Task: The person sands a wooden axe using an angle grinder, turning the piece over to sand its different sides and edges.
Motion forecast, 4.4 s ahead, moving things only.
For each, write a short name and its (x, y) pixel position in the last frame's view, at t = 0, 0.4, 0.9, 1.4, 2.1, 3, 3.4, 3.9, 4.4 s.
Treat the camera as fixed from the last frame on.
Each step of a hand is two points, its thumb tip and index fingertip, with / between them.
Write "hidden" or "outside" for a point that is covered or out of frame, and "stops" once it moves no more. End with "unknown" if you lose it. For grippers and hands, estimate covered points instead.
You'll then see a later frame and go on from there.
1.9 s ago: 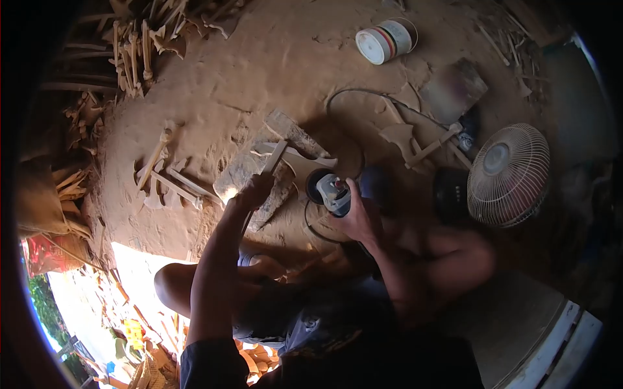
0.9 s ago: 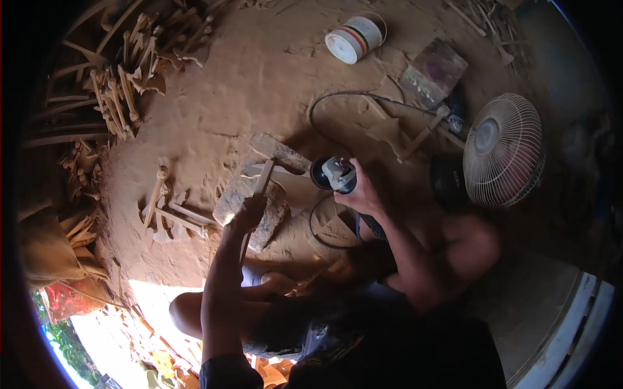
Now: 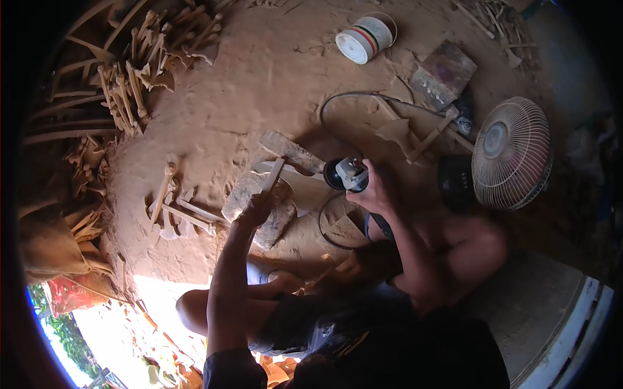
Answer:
wooden axe: (273, 177) (271, 177) (255, 196) (254, 187) (288, 215) (290, 213) stops
angle grinder: (355, 180) (361, 165) (342, 171) (318, 183) (316, 196) (324, 192) (314, 188) (297, 196) (285, 203)
left hand: (268, 206)/(274, 198) (274, 199)/(274, 192) (262, 213)/(259, 205) (266, 198)/(262, 200) (315, 232)/(320, 240) (315, 229)/(321, 239) stops
right hand: (347, 193)/(359, 161) (347, 174)/(370, 145) (329, 183)/(347, 144) (310, 195)/(313, 155) (314, 210)/(310, 173) (317, 203)/(318, 166) (308, 198)/(308, 160) (295, 207)/(291, 169) (285, 216)/(276, 179)

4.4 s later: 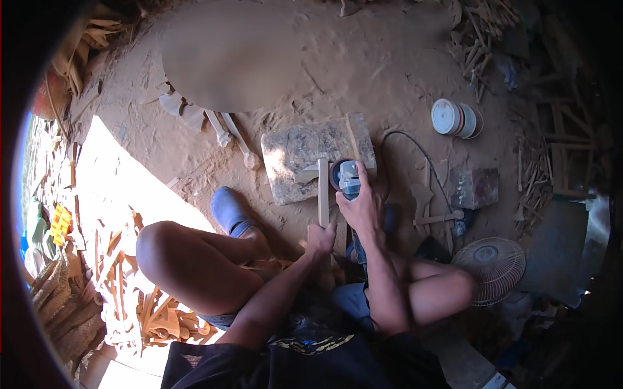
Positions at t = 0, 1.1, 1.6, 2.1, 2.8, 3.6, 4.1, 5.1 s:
wooden axe: (323, 192) (323, 190) (323, 191) (323, 191) (324, 188) (300, 185) (283, 161) (288, 161)
angle grinder: (350, 186) (351, 177) (386, 178) (388, 174) (404, 200) (385, 202) (384, 190) (369, 183)
left hand: (333, 222)/(332, 232) (334, 223)/(332, 232) (333, 222)/(331, 232) (333, 222)/(330, 232) (334, 214)/(330, 206) (292, 200)/(282, 197) (277, 182)/(271, 187) (278, 182)/(275, 177)
right hand: (341, 195)/(361, 162) (342, 186)/(361, 154) (375, 182)/(397, 157) (378, 179)/(399, 155) (392, 203)/(419, 184) (371, 205)/(397, 181) (369, 194)/(396, 168) (357, 188)/(376, 160)

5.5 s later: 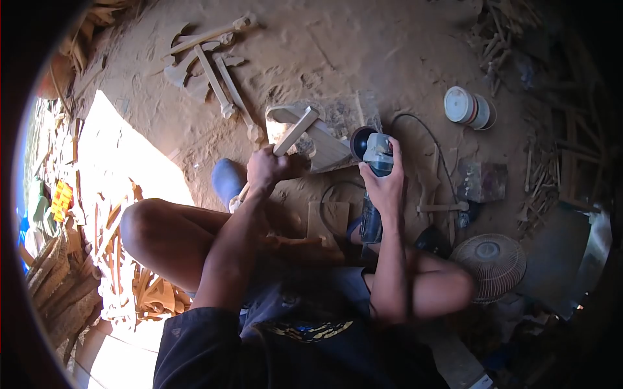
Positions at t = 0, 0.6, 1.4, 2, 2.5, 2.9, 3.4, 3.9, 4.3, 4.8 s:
wooden axe: (293, 135) (292, 134) (293, 136) (293, 137) (293, 137) (294, 136) (295, 137) (292, 117) (291, 126) (295, 127)
angle grinder: (379, 161) (376, 162) (356, 152) (353, 153) (355, 166) (362, 161) (361, 166) (392, 171) (367, 177) (336, 177)
left hand: (281, 157)/(278, 151) (282, 156)/(279, 150) (281, 157)/(278, 152) (281, 159)/(277, 152) (282, 157)/(278, 151) (283, 158)/(278, 152) (283, 158)/(278, 151) (286, 140)/(283, 142) (288, 142)/(286, 158) (291, 148)/(284, 158)
right hand: (366, 164)/(390, 139) (364, 167)/(386, 136) (337, 156)/(366, 126) (336, 158)/(363, 129) (339, 171)/(366, 141) (345, 165)/(376, 137) (347, 171)/(373, 142) (379, 173)/(409, 148) (353, 186)/(379, 154) (323, 185)/(346, 151)

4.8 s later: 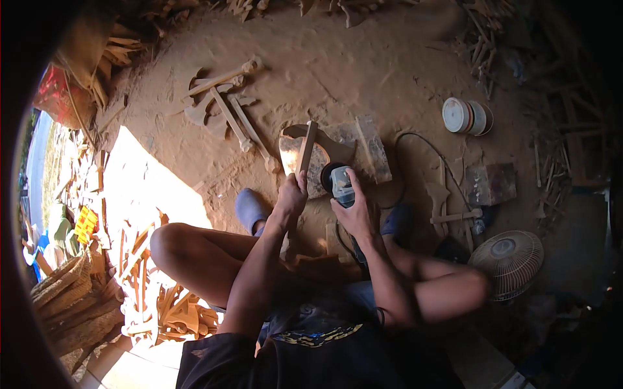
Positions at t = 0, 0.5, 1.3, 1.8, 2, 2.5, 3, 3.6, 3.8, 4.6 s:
wooden axe: (305, 154) (305, 154) (304, 154) (304, 155) (305, 155) (305, 155) (304, 155) (305, 155) (305, 155) (308, 140)
angle grinder: (344, 192) (348, 196) (365, 187) (338, 169) (334, 166) (340, 175) (354, 177) (335, 166) (336, 167) (401, 183)
left hand: (303, 171)/(298, 182) (304, 173)/(298, 184) (302, 172)/(298, 183) (303, 173)/(298, 184) (303, 173)/(298, 183) (304, 174)/(298, 183) (304, 173)/(298, 183) (304, 175)/(298, 184) (304, 175)/(297, 182) (291, 170)/(292, 153)
right hand: (333, 200)/(349, 168) (338, 209)/(355, 177) (354, 195)/(373, 166) (327, 177)/(344, 144) (326, 177)/(340, 143) (329, 183)/(344, 151) (342, 185)/(361, 154) (326, 176)/(341, 144) (326, 177)/(341, 146) (387, 188)/(413, 161)

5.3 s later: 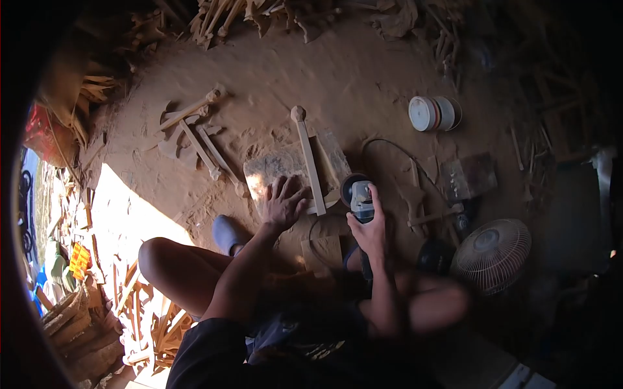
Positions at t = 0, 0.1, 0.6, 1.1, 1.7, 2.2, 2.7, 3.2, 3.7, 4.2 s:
angle grinder: (362, 206) (353, 212) (343, 216) (343, 203) (354, 196) (362, 206) (347, 204) (332, 211) (329, 211) (331, 202)
left hand: (304, 202)/(306, 187) (305, 201)/(307, 188) (305, 200)/(307, 187) (305, 201)/(307, 188) (306, 201)/(307, 188) (306, 201)/(302, 181) (284, 190)/(274, 183) (283, 189)/(276, 181) (283, 190)/(276, 177) (280, 192)/(268, 180)
right hand: (350, 214)/(370, 183) (342, 220)/(358, 189) (334, 226)/(349, 196) (335, 211)/(350, 181) (345, 204)/(362, 178) (351, 213)/(371, 187) (339, 215)/(354, 185) (325, 222)/(337, 191) (322, 222)/(335, 191) (328, 214)/(334, 182)

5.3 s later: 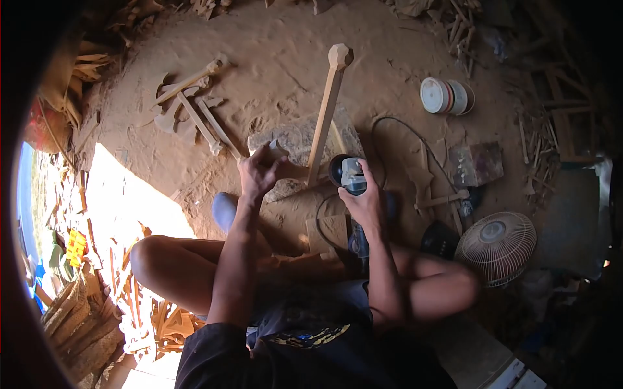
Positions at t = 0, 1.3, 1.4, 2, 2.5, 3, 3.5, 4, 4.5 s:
wooden axe: (320, 138) (302, 139) (301, 147) (304, 155) stops
angle grinder: (354, 182) (372, 181) (367, 184) (339, 204) (345, 196) (348, 191) (338, 199) (356, 179) (362, 174)
left hand: (286, 159)/(271, 142) (297, 180)/(298, 159) (296, 182)/(298, 166) (291, 192)/(293, 185) stops
right hand: (343, 190)/(361, 159) (359, 189)/(381, 160) (356, 194)/(376, 165) (331, 215)/(343, 184) (337, 204)/(349, 174) (339, 200)/(354, 168) (329, 210)/(341, 178) (344, 188)/(362, 158) (351, 179)/(361, 153)

